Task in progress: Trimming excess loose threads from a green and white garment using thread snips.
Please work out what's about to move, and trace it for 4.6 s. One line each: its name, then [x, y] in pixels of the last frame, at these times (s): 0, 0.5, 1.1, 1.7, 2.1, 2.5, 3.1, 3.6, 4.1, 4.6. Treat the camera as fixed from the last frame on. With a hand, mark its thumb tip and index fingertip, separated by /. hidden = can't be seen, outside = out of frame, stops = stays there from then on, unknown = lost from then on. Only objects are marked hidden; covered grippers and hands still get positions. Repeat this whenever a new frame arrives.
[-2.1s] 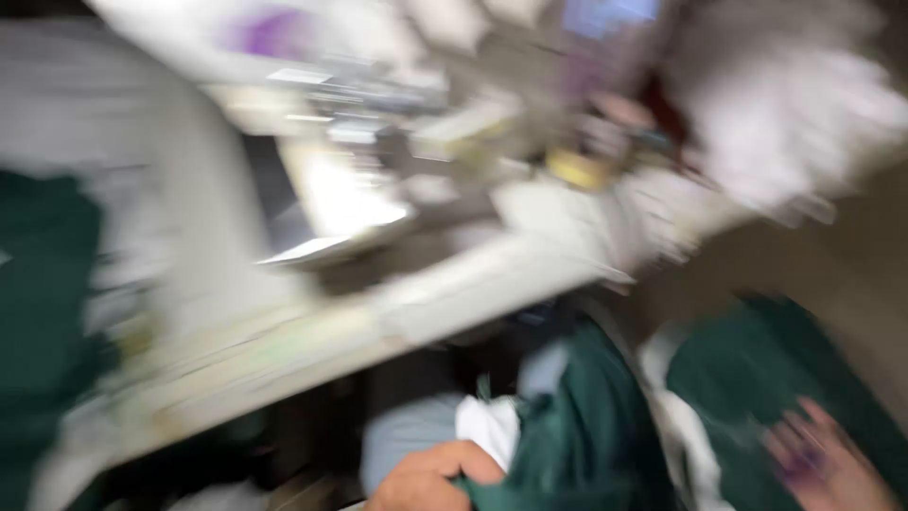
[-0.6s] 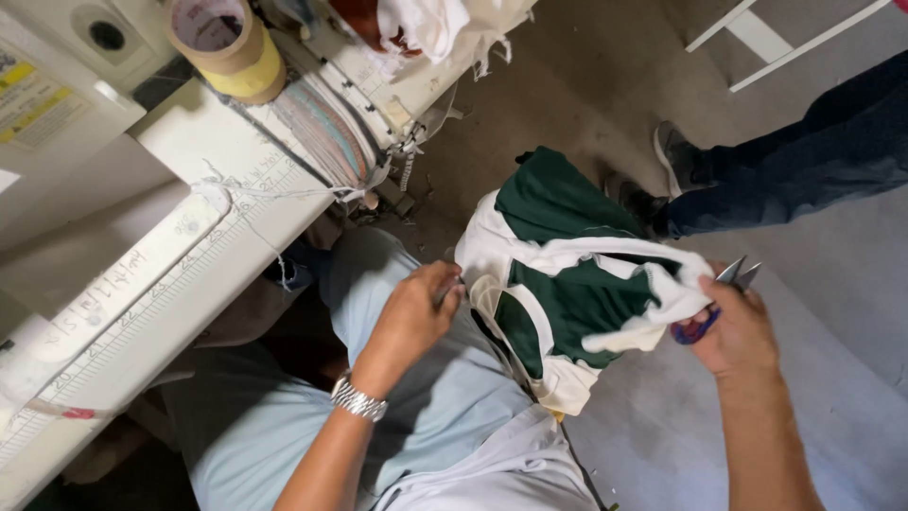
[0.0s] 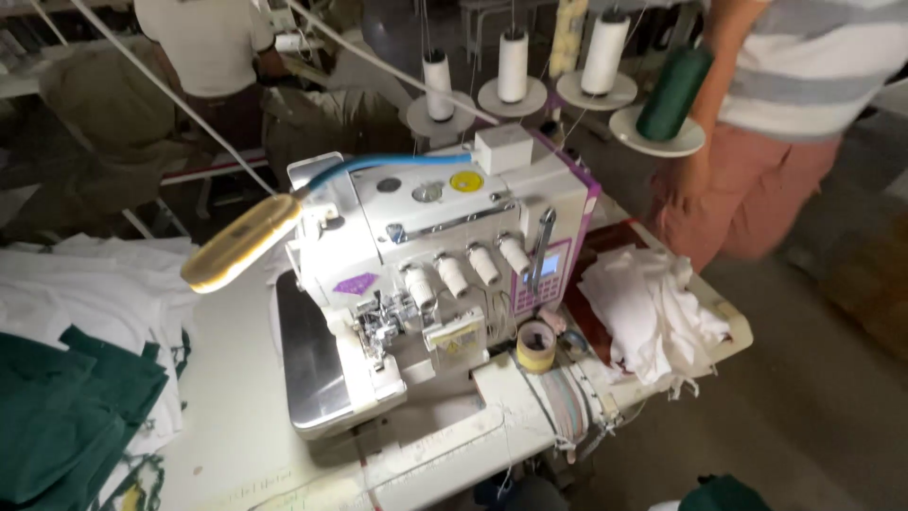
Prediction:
green and white garment: [717, 497] [619, 385] [573, 373] [571, 401] [578, 378] [544, 369] [598, 381] [577, 373] [580, 362] [570, 363]
purple-handled thread snips: hidden hidden hidden [656, 491] [654, 446] [651, 402] [761, 400] [715, 368] [609, 380] [732, 393]
left hand: [584, 336]/[589, 330] [538, 401]/[549, 373] [497, 377]/[509, 374] [505, 400]/[509, 369] [521, 402]/[526, 390] [566, 401]/[566, 371] [559, 377]/[561, 351] [578, 334]/[577, 343] [527, 314]/[525, 327] [454, 348]/[455, 348]

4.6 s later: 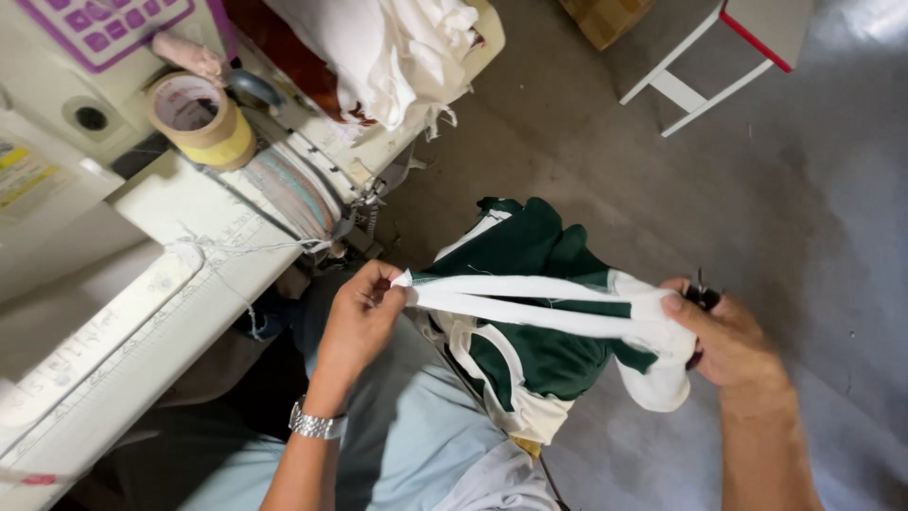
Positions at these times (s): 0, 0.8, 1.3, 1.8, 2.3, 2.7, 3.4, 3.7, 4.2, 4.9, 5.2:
green and white garment: [539, 298] [506, 290] [532, 310] [500, 322] [503, 318] [517, 300] [489, 315] [484, 313] stops
purple-handled thread snips: [699, 305] [585, 290] [710, 299] [628, 325] [448, 390] [459, 402] [480, 425] [473, 413] [476, 402] [477, 403] [471, 383]
left hand: [403, 292]/[404, 292] [475, 336]/[462, 312] [437, 362]/[431, 368] [374, 395]/[384, 386] [399, 405]/[403, 402] [432, 394]/[439, 387] [428, 391]/[440, 405] [425, 386]/[436, 396] [426, 381]/[444, 383] [426, 382]/[443, 387] [431, 389]/[440, 385]
right hand: [667, 301]/[659, 305] [564, 273]/[572, 262] [693, 295]/[691, 284] [598, 333]/[599, 327] [434, 391]/[428, 383] [457, 378]/[451, 380] [463, 416]/[458, 422] [460, 414]/[463, 432] [462, 408]/[467, 426] [462, 403]/[469, 420] [471, 392]/[474, 397]

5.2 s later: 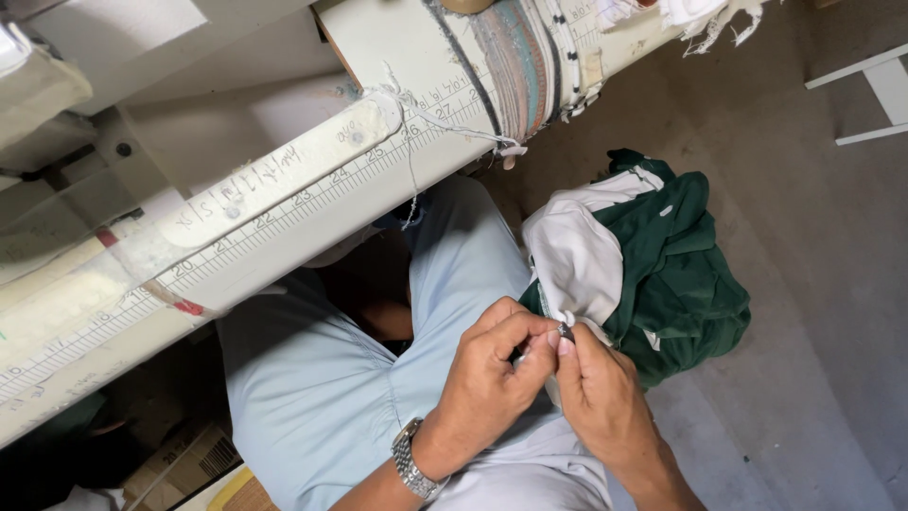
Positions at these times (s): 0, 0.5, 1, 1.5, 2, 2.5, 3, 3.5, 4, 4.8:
purple-handled thread snips: [565, 335] [572, 350] [572, 348] [572, 345] [567, 343] [668, 322] [561, 357] [562, 352] [576, 351] [621, 366]
left hand: [551, 336]/[560, 334] [540, 319]/[552, 333] [538, 318]/[551, 331] [538, 325]/[544, 328] [539, 327]/[546, 332] [487, 304]/[493, 317] [522, 321]/[527, 335] [524, 324]/[533, 331] [508, 313]/[513, 322] [573, 337]/[587, 307]
right hand: [565, 345]/[559, 350] [560, 354]/[570, 370] [559, 352]/[568, 372] [554, 348]/[564, 369] [552, 346]/[559, 356] [656, 302]/[639, 314] [542, 359]/[545, 360] [542, 351]/[553, 361] [549, 346]/[555, 354] [587, 362]/[593, 366]

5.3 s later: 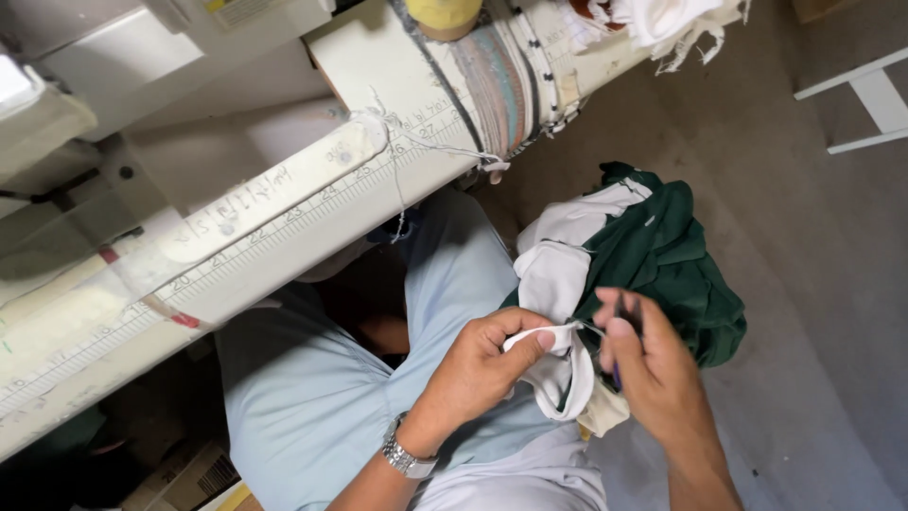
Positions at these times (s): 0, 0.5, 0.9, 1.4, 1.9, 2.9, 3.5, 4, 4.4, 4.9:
green and white garment: [617, 281] [601, 273] [597, 272] stops
purple-handled thread snips: [621, 334] [567, 357] [565, 355] [563, 355] [562, 353] [564, 352] [565, 352] [564, 350] [549, 332] [563, 350]
left hand: [551, 333]/[557, 344] [531, 320]/[540, 337] [527, 319]/[539, 333] [525, 320]/[534, 337] [524, 322]/[531, 335] [517, 326]/[530, 334] [519, 324]/[531, 334] [521, 328]/[529, 335] [526, 328]/[529, 339] [518, 322]/[527, 329]
right hand: [620, 319]/[597, 305] [553, 358]/[543, 357] [551, 356]/[541, 353] [547, 355]/[539, 359] [545, 352]/[542, 362] [545, 350]/[541, 353] [547, 352]/[543, 345] [545, 348]/[542, 352] [546, 342]/[548, 356] [543, 352]/[540, 347]

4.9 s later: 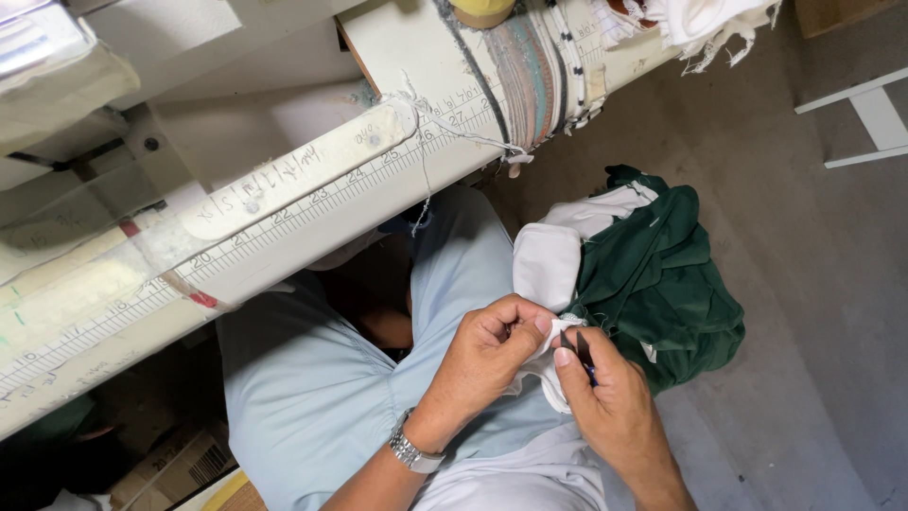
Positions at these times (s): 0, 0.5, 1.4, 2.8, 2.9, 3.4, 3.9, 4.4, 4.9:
purple-handled thread snips: [582, 355] [580, 352] [582, 353] [567, 335] [591, 350] [604, 340] [637, 321] [582, 355] [582, 356]
left hand: [543, 323]/[551, 332] [542, 322]/[552, 331] [547, 316]/[553, 336] [549, 329]/[551, 340] [552, 326]/[553, 337] [553, 336]/[554, 339] [548, 341]/[549, 344] [541, 327]/[552, 334] [541, 328]/[553, 333]
right hand: [563, 355]/[559, 350] [563, 351]/[561, 353] [569, 353]/[562, 353] [563, 345]/[568, 360] [574, 345]/[569, 349] [559, 357]/[566, 301] [611, 320]/[618, 288] [564, 355]/[550, 352] [564, 358]/[550, 353]

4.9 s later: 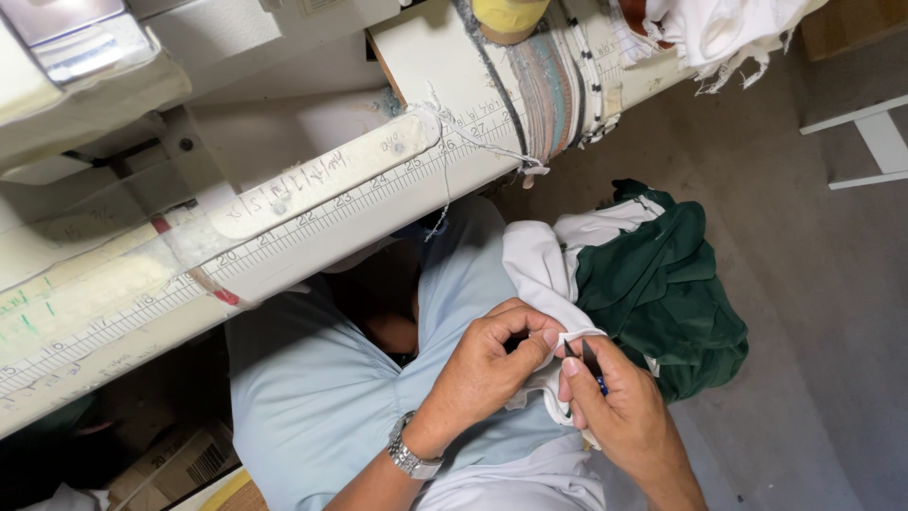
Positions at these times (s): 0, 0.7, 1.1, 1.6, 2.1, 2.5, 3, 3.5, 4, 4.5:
green and white garment: [621, 291] [621, 294] [619, 294] [622, 296] [629, 299] [652, 301] [655, 300] [637, 299] [656, 318] [648, 315]
purple-handled thread snips: [589, 363] [591, 366] [590, 387] [610, 411] [605, 376] [560, 358] [600, 369] [620, 355] [618, 401] [693, 381]
left hand: [551, 333]/[562, 339] [553, 340]/[563, 350] [557, 357]/[563, 354] [577, 370]/[580, 368] [566, 361]/[565, 369] [539, 437]/[505, 437] [547, 436]/[515, 447] [498, 458]/[482, 491] [577, 394]/[573, 322] [593, 416]/[578, 379]
right hand: [571, 364]/[558, 359] [570, 361]/[571, 370] [565, 379]/[574, 389] [611, 370]/[599, 392] [563, 384]/[571, 323] [554, 374]/[540, 361] [566, 387]/[565, 385] [583, 372]/[579, 372] [602, 357]/[586, 359] [647, 360]/[628, 363]

